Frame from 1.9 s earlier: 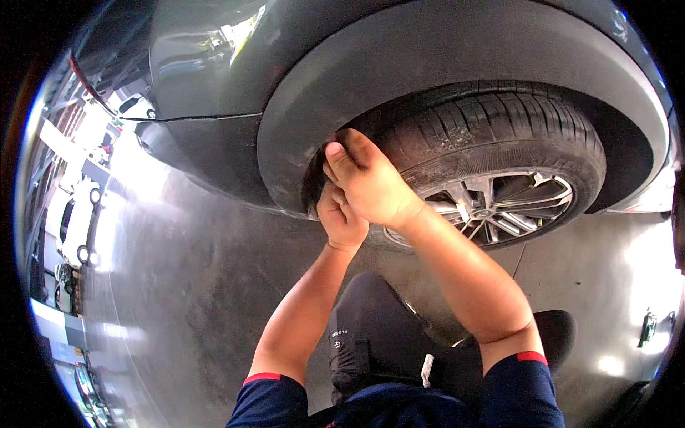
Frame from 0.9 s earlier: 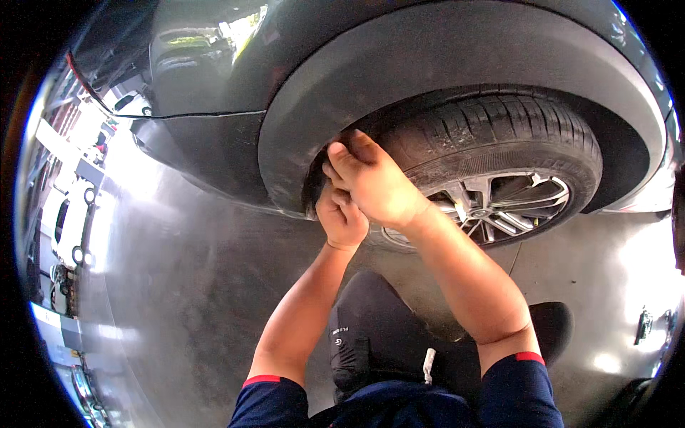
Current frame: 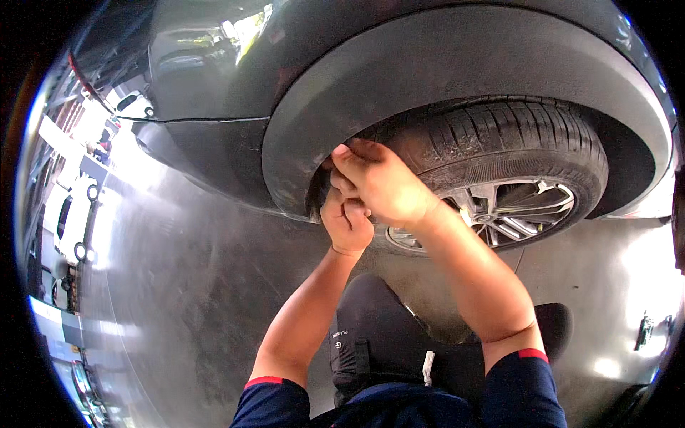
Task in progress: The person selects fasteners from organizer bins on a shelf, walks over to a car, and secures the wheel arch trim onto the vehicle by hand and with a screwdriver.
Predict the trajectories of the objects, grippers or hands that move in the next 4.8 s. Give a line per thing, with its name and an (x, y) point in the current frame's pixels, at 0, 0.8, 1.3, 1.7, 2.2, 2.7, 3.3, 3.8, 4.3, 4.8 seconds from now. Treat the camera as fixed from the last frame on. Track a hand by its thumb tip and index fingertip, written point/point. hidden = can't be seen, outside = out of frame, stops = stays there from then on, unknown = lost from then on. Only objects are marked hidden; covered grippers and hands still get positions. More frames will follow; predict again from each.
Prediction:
small metal socket bit: hidden hidden hidden hidden hidden hidden hidden (374, 208) (407, 214) (349, 169)
left hand: (352, 192)/(357, 185) (355, 194)/(365, 186) (378, 194)/(364, 178) (361, 194)/(361, 187) (354, 194)/(359, 186) (369, 198)/(362, 182) (350, 192)/(362, 191) (351, 203)/(370, 193) (390, 204)/(396, 208) (334, 152)/(359, 155)
right hand: (329, 155)/(328, 170) (335, 173)/(339, 179) (335, 157)/(346, 161) (333, 147)/(344, 165) (327, 155)/(331, 169) (332, 153)/(344, 162) (337, 145)/(335, 167) (387, 217)/(381, 200) (407, 240)/(420, 215) (411, 319)/(419, 311)

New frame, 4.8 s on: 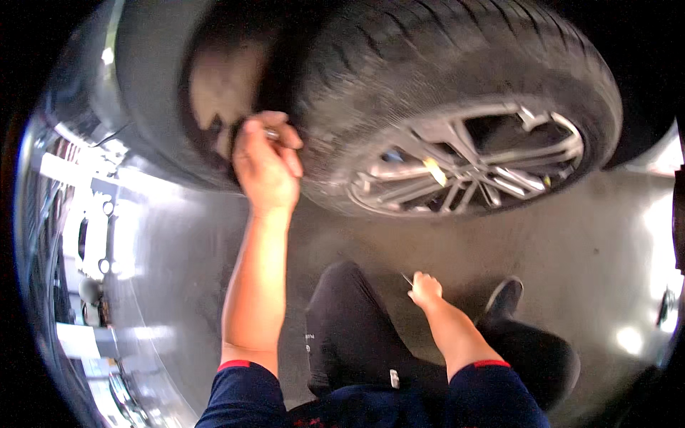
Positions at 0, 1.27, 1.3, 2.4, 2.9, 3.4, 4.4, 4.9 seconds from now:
black-handled screwdriver: (413, 284) (338, 165) (338, 165) (315, 152) (318, 144) (331, 139) (323, 150) (331, 149)
small metal socket bit: (272, 134) (281, 143) (281, 142) hidden (243, 124) hidden hidden (257, 127)
left hand: (249, 120)/(283, 116) (259, 131)/(294, 129) (260, 132)/(295, 129) (241, 120)/(265, 105) (249, 109)/(291, 128) (261, 107)/(298, 126) (260, 109)/(288, 129) (259, 114)/(295, 136)
right hand: (412, 290)/(421, 280) (342, 178)/(356, 158) (341, 178)/(355, 158) (347, 156)/(352, 176) (356, 142)/(352, 172) (359, 156)/(376, 177) (358, 137)/(372, 188) (356, 164)/(373, 181)

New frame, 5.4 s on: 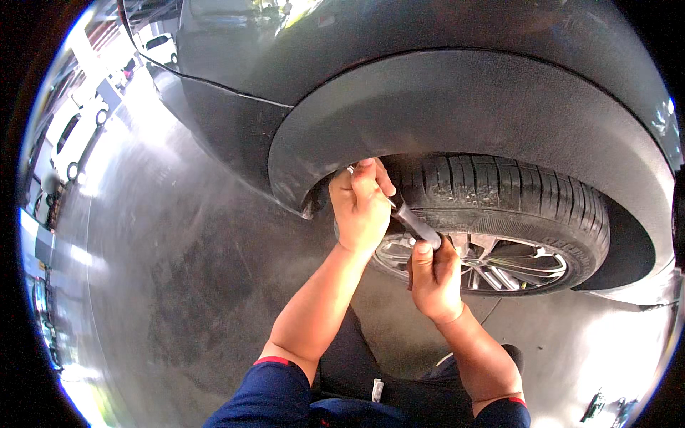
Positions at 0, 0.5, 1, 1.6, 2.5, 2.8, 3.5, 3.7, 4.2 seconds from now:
black-handled screwdriver: (404, 214) (398, 220) (419, 197) (408, 211) (403, 217) (399, 218) (399, 220) (405, 218) (399, 218)
right hand: (416, 244)/(415, 244) (418, 235)/(413, 269) (476, 209)/(456, 258) (432, 238)/(437, 255) (434, 227)/(424, 270) (433, 220)/(421, 264) (417, 241)/(413, 258) (431, 231)/(422, 266) (404, 249)/(412, 250)

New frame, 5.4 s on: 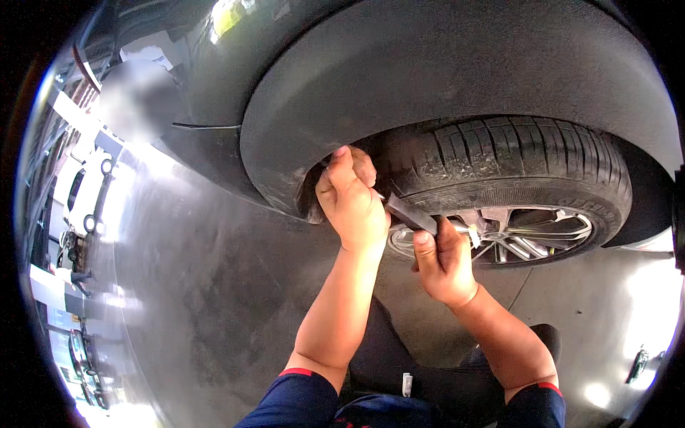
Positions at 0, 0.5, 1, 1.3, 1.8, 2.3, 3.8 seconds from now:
right hand: (415, 233)/(423, 236) (424, 215)/(415, 255) (412, 231)/(425, 233) (418, 226)/(424, 236) (428, 206)/(429, 251) (415, 231)/(434, 236) (432, 205)/(421, 253)

